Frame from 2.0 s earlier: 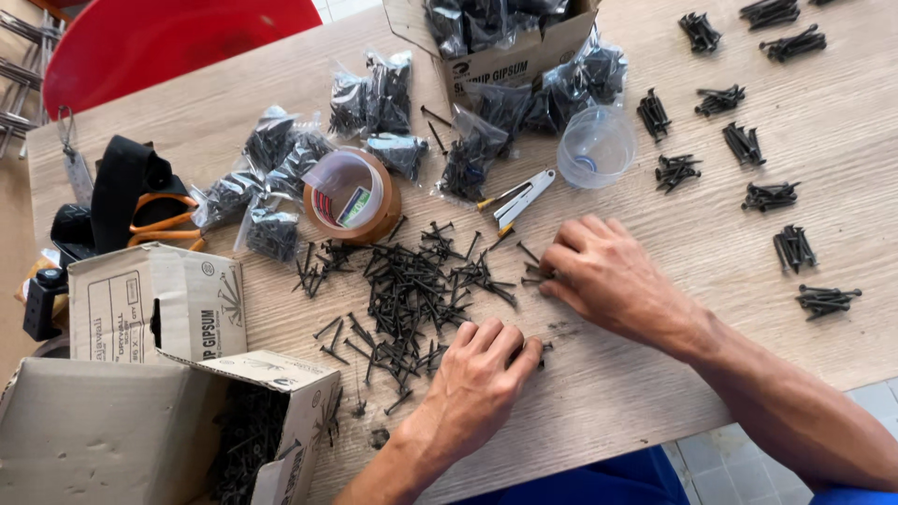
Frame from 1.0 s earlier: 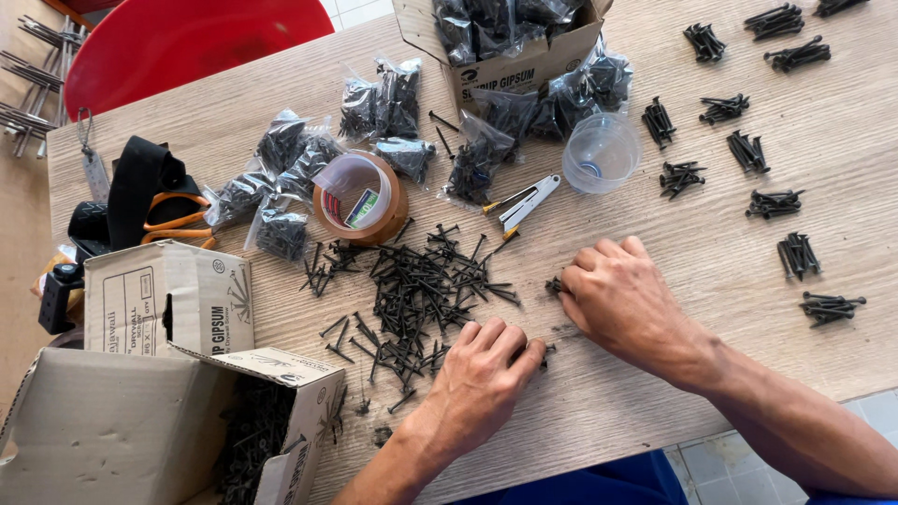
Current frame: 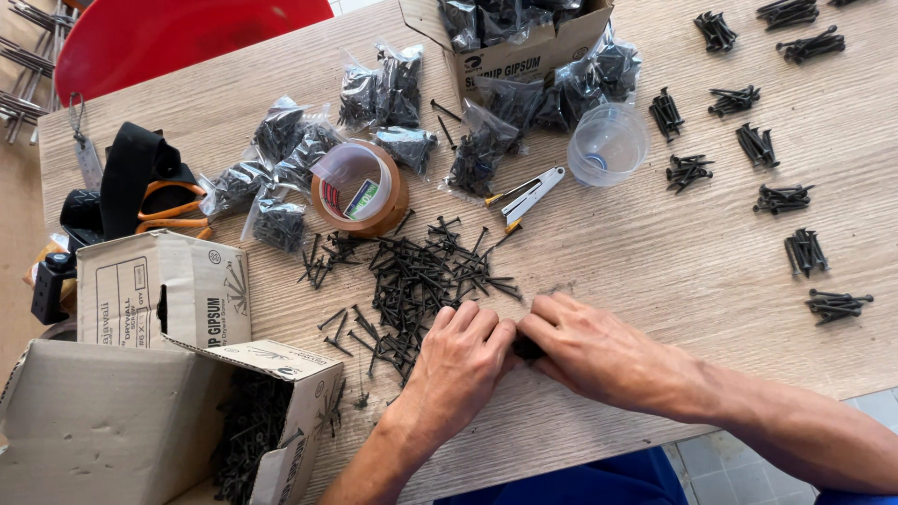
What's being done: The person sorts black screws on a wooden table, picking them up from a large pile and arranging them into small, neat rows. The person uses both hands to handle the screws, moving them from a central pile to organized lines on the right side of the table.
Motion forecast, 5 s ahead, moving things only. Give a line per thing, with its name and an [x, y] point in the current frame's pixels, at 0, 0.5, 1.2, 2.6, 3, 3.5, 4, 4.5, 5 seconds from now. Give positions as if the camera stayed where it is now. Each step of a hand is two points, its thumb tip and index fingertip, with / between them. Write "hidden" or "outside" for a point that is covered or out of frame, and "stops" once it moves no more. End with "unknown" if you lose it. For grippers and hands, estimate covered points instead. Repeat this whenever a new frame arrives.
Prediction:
small bunch of black screws: [526, 346] [585, 315] [713, 219] stops
small bunch of black screws: hidden hidden hidden hidden [525, 326] [530, 335] [529, 341] [525, 336] [536, 344]
left hand: [517, 354]/[501, 341] [533, 360]/[509, 349] [534, 360]/[512, 348] [475, 317]/[486, 309] [516, 338]/[519, 314] [511, 348]/[523, 342] [531, 343]/[512, 334] [528, 343]/[509, 305] [510, 350]/[521, 336]
right hand: [534, 363]/[534, 340] [587, 327]/[583, 309] [695, 230]/[718, 208] [534, 342]/[526, 314] [533, 332]/[544, 320] [516, 318]/[521, 311] [525, 255]/[530, 243] [524, 323]/[527, 323] [483, 264]/[481, 247]

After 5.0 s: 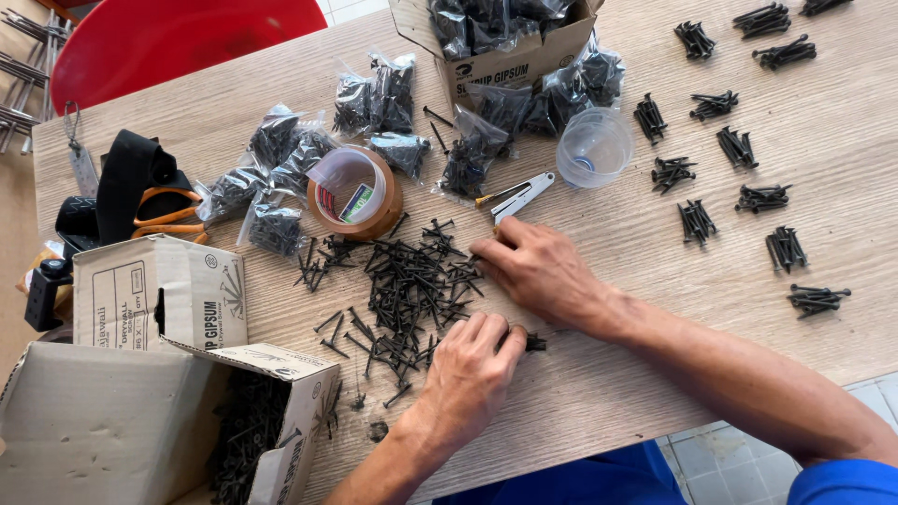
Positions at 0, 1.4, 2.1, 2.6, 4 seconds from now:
right hand: [479, 265]/[477, 249] [550, 302]/[556, 277] [555, 311]/[548, 282] [565, 297]/[576, 290] [562, 292]/[543, 248]

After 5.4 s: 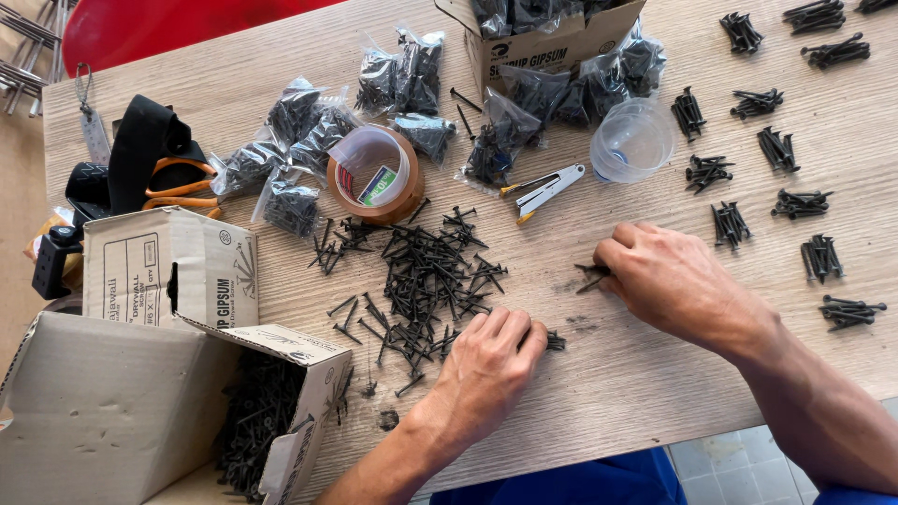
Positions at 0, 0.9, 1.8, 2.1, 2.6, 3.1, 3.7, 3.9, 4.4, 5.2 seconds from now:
small bunch of black screws: [553, 341] [553, 341] [552, 340] [552, 341] [552, 341] [554, 342] [554, 339] [549, 337] [546, 332] [733, 285]
left hand: [527, 345]/[534, 331] [526, 346]/[534, 329] [527, 346]/[534, 329] [526, 346]/[535, 329] [527, 347]/[533, 328] [525, 349]/[535, 328] [529, 344]/[537, 325] [542, 344]/[539, 290] [530, 334]/[524, 334] [716, 341]/[712, 295]
right hand: [604, 284]/[617, 267] [580, 303]/[558, 279] [592, 297]/[578, 278] [576, 292]/[568, 286] [525, 287]/[518, 260] [552, 265]/[556, 252] [570, 301]/[569, 281] [551, 320]/[565, 308] [559, 346]/[551, 329] [757, 295]/[732, 266]

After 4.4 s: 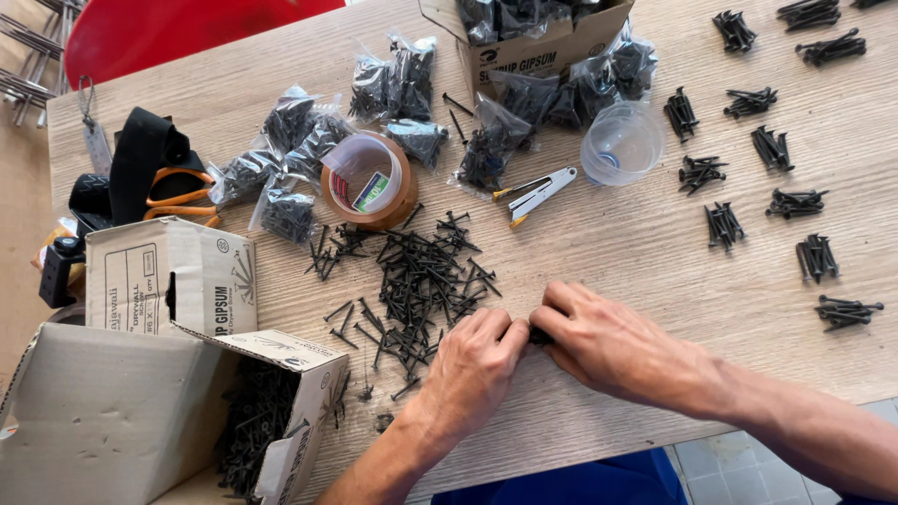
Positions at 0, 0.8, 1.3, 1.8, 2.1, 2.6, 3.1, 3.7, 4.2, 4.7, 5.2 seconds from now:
small bunch of black screws: [539, 334] [725, 284] [734, 280] [744, 279] stops
large pile of loose black screws: [425, 279] [425, 279] [425, 279] [425, 279] [425, 279] [437, 287] [435, 280] [431, 240] [431, 240] stops
left hand: [523, 337]/[517, 337] [709, 341]/[705, 295] [720, 334]/[713, 288] [676, 349]/[668, 321] [517, 275]/[515, 249] [437, 256]/[428, 234] [417, 262]/[403, 231] [458, 290]/[454, 259] [459, 293]/[450, 292] [495, 330]/[487, 322] [503, 332]/[506, 320]
right hand: [552, 348]/[544, 331] [752, 294]/[726, 266] [741, 296]/[734, 260] [685, 318]/[678, 281] [547, 326]/[543, 309] [463, 340]/[439, 318] [412, 442]/[370, 393] [493, 303]/[464, 270] [541, 301]/[531, 289] [556, 304]/[557, 298] [564, 307]/[552, 293]

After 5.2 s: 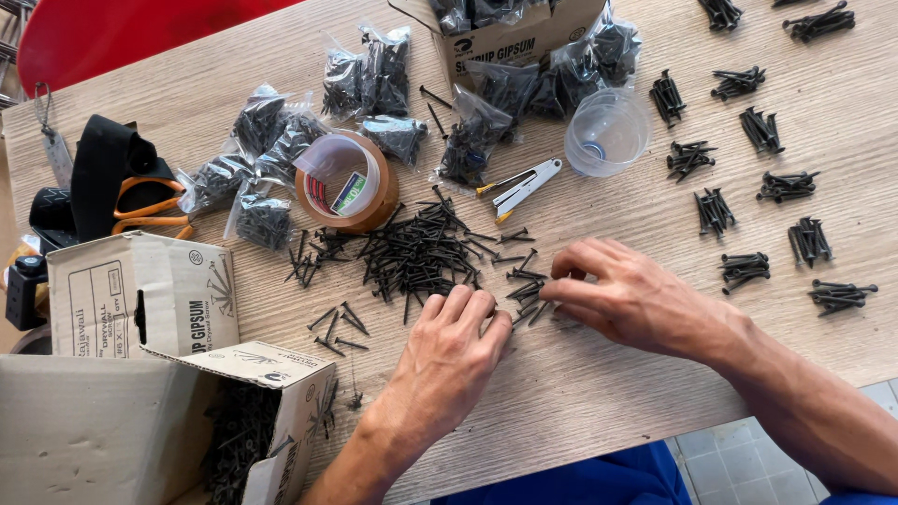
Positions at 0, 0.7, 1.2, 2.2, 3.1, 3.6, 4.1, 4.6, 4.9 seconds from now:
small bunch of black screws: hidden hidden [492, 324] [512, 339] [522, 350] stops
left hand: [495, 335]/[497, 323] [494, 359]/[478, 327] [490, 346]/[495, 342] [521, 378]/[497, 344] [507, 363]/[504, 350] [497, 359]/[497, 349] [506, 367]/[500, 344] [497, 366]/[500, 332] [505, 359]/[498, 351]
right hand: [556, 307]/[543, 293] [553, 313]/[539, 312] [577, 322]/[556, 327] [533, 337]/[540, 338] [541, 310]/[542, 294] [545, 312]/[530, 285] [533, 314]/[529, 299] [519, 359]/[519, 331] [520, 358]/[530, 343]

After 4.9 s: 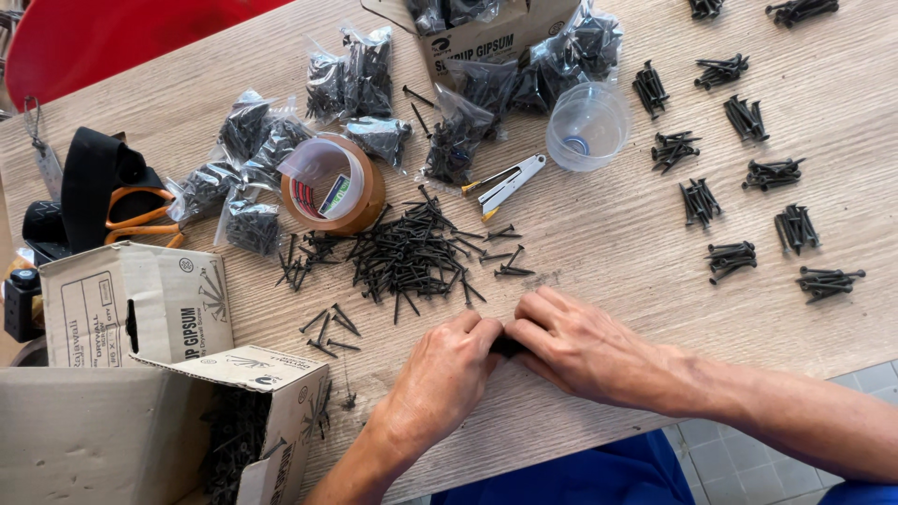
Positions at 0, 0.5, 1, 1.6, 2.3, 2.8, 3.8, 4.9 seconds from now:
small bunch of black screws: [507, 344] [672, 333] [755, 308] stops
small bunch of black screws: hidden hidden hidden hidden [505, 262] [504, 263] [514, 323] [513, 328]
left hand: [497, 355]/[489, 348] [601, 381]/[596, 352] [706, 379]/[692, 335] [647, 369]/[634, 327] [467, 310]/[458, 292] [478, 315]/[468, 297] [504, 329]/[484, 338] [520, 359]/[499, 307]
right hand: [510, 354]/[519, 339] [671, 352]/[674, 323] [738, 311]/[772, 299] [729, 321]/[785, 292] [516, 281]/[519, 257] [505, 275]/[496, 236] [523, 327]/[530, 321] [526, 331]/[520, 326]

